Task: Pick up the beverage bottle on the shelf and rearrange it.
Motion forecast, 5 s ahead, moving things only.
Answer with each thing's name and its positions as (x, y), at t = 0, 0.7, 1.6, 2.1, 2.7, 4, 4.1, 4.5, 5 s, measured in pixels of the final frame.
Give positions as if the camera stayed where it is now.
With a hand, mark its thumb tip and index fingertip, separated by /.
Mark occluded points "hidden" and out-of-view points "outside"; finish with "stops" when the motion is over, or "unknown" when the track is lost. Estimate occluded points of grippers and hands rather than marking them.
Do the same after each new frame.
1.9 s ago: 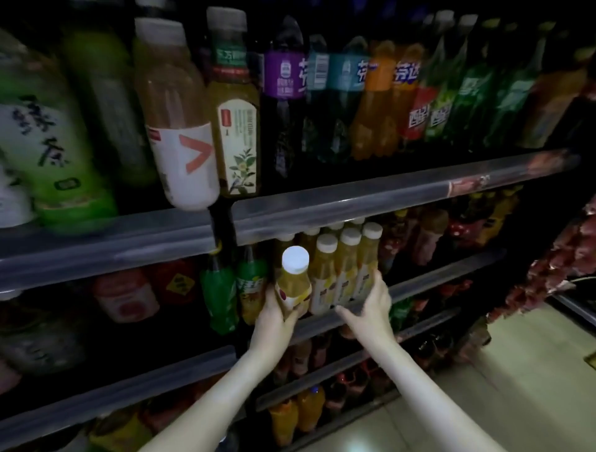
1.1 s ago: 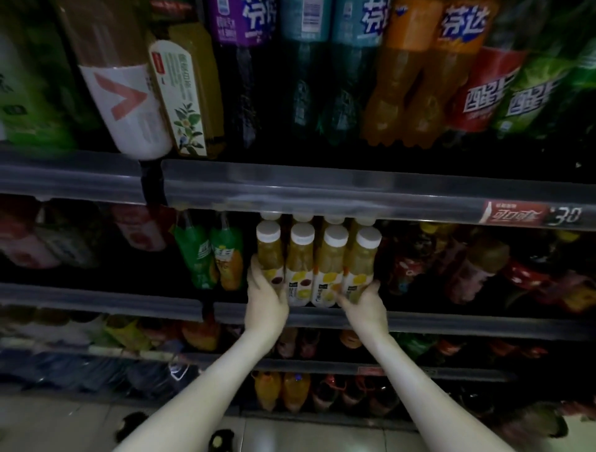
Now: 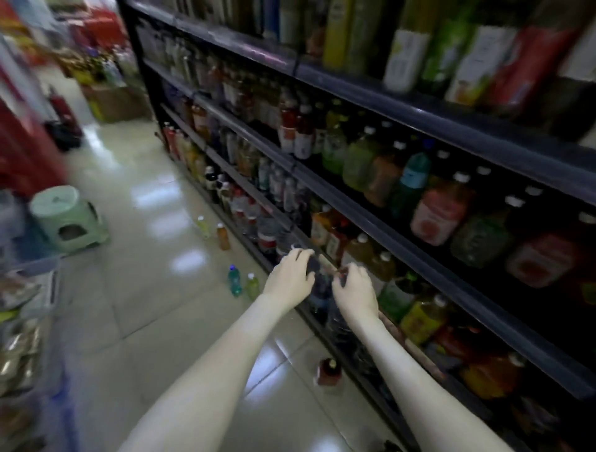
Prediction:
red-label Qoo juice bottle: hidden (223, 77) (239, 86) (226, 84) (206, 79) (199, 121) (195, 131) (202, 214) (398, 416)
blue-label orange juice bottle: hidden (222, 85) (222, 85) (222, 85) (224, 80) (205, 119) (204, 130) (225, 192) (392, 338)
left hand: (312, 268)/(312, 248) (204, 116)/(205, 105) (214, 95)/(221, 84) (218, 96)/(226, 85) (217, 88)/(223, 70) (201, 106)/(215, 102) (196, 116)/(216, 116) (216, 182)/(239, 180) (403, 347)/(440, 333)
right hand: (338, 276)/(342, 274) (216, 117)/(228, 112) (238, 95)/(239, 101) (225, 92)/(241, 90) (207, 90)/(218, 83) (201, 131)/(209, 129) (199, 142)/(205, 140) (205, 220)/(219, 224) (380, 397)/(419, 423)

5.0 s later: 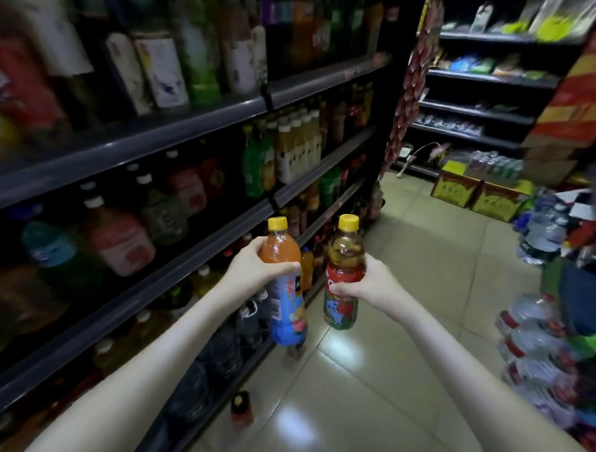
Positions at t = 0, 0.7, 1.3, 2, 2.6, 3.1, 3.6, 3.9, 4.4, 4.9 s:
red-label Qoo juice bottle: (344, 273) (383, 149) (351, 125) (321, 135) (320, 131) stops
blue-label orange juice bottle: (284, 281) (353, 162) (340, 135) (333, 139) (337, 137) (345, 128) (374, 116) (380, 114) (370, 112) (352, 115)
left hand: (301, 266)/(285, 244) (363, 148)/(337, 146) (345, 129)/(328, 122) (336, 130)/(317, 130) (342, 129)/(322, 126) (351, 122)/(333, 114) (375, 98)/(356, 99) (362, 101)/(345, 97) (364, 110)/(345, 109) (364, 101)/(351, 94)
right hand: (330, 290)/(338, 266) (377, 157)/(379, 144) (349, 132)/(346, 121) (323, 140)/(317, 129) (326, 144)/(315, 119) (339, 130)/(328, 112) (375, 119)/(372, 108) (379, 117)/(379, 107) (369, 115)/(370, 106) (352, 117)/(354, 115)

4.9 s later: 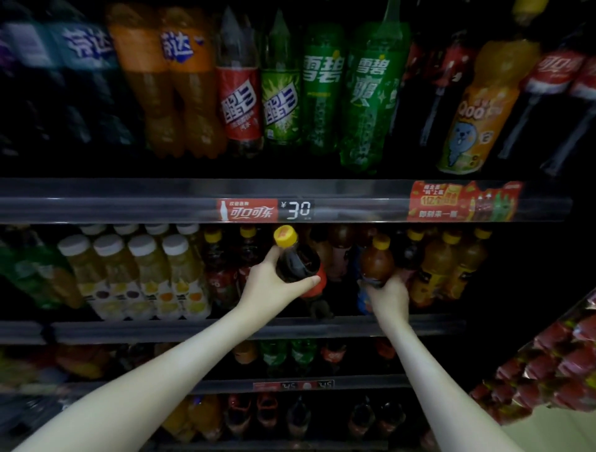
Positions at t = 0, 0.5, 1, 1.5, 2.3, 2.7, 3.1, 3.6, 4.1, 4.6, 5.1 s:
yellow-capped Coca-Cola bottle: (303, 273) (307, 276) (306, 201) (317, 81) outside outside outside (495, 79) (474, 80) (479, 75) (479, 75)
orange Qoo juice bottle: (486, 98) (486, 98) (486, 98) (486, 98) (486, 98) (486, 98) (472, 99) (441, 58) (398, 58) (360, 164) (349, 293)
left hand: (317, 279)/(296, 247) (321, 271)/(304, 229) (298, 141)/(303, 141) (209, 126)/(218, 117) (446, 101)/(452, 21) (512, 107)/(501, 14) (512, 111)/(469, 78) (490, 81)/(454, 29) (439, 80)/(405, 34) (382, 219)/(365, 156) (317, 315)/(316, 284)
right hand: (359, 280)/(377, 276) (344, 275)/(370, 253) (277, 222)/(301, 186) (255, 119)/(305, 66) (523, 101)/outside outside outside (463, 96)/(515, 62) (437, 116)/(500, 68) (346, 204)/(359, 148) (335, 297)/(346, 278)

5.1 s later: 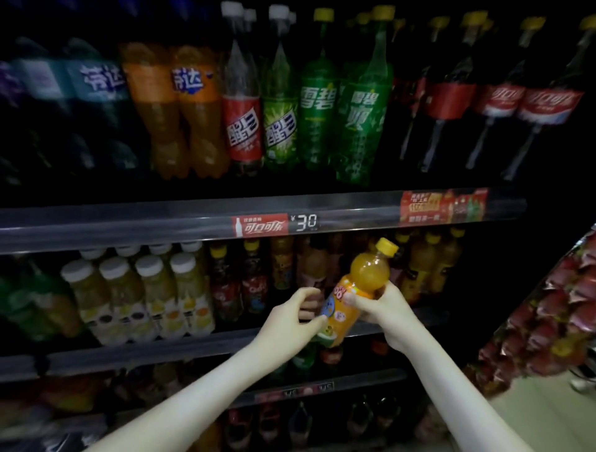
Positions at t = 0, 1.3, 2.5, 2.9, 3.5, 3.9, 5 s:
orange Qoo juice bottle: (355, 294) (280, 280) (254, 289) hidden hidden hidden hidden
left hand: (328, 316)/(323, 288) (215, 333)/(211, 283) (56, 387)/(30, 352) outside outside outside outside
right hand: (341, 299)/(348, 280) (278, 298)/(302, 275) (83, 385)/(81, 337) outside outside outside outside

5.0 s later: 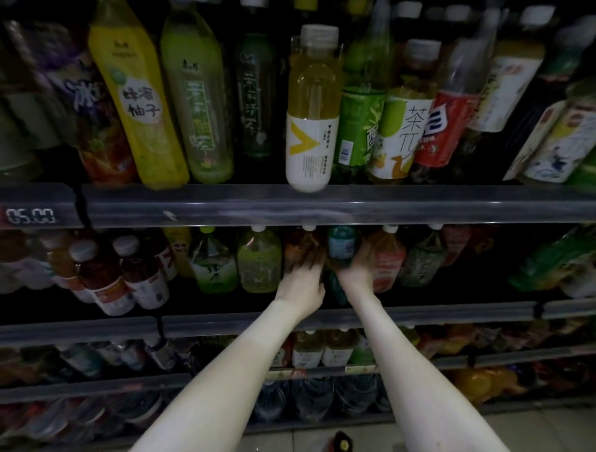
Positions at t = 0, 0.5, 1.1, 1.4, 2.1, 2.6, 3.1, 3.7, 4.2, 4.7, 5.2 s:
teal Fanta bottle with blue cap: (341, 256) (345, 253) (366, 272) (428, 268) outside outside outside outside outside stops
left hand: (322, 279)/(323, 243) (314, 277)/(318, 237) (349, 295)/(343, 256) (429, 306)/(414, 270) outside outside outside outside outside outside outside
right hand: (328, 254)/(359, 237) (329, 239)/(360, 226) (347, 276)/(380, 250) (416, 274)/(452, 239) outside outside outside outside outside outside outside

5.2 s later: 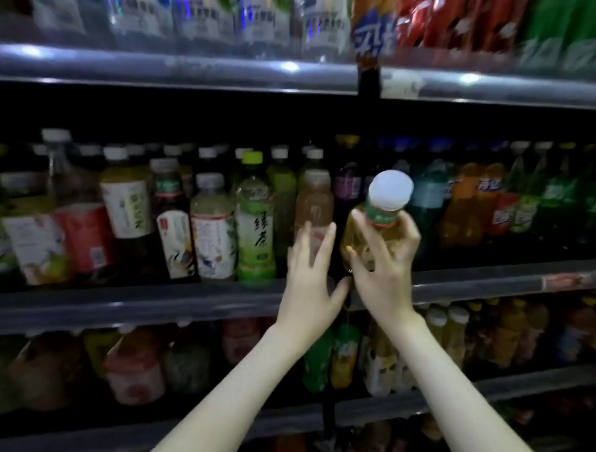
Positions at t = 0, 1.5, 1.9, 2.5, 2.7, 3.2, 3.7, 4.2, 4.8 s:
green-neck tea bottle with leaf label: (374, 228) outside outside outside outside outside outside outside outside

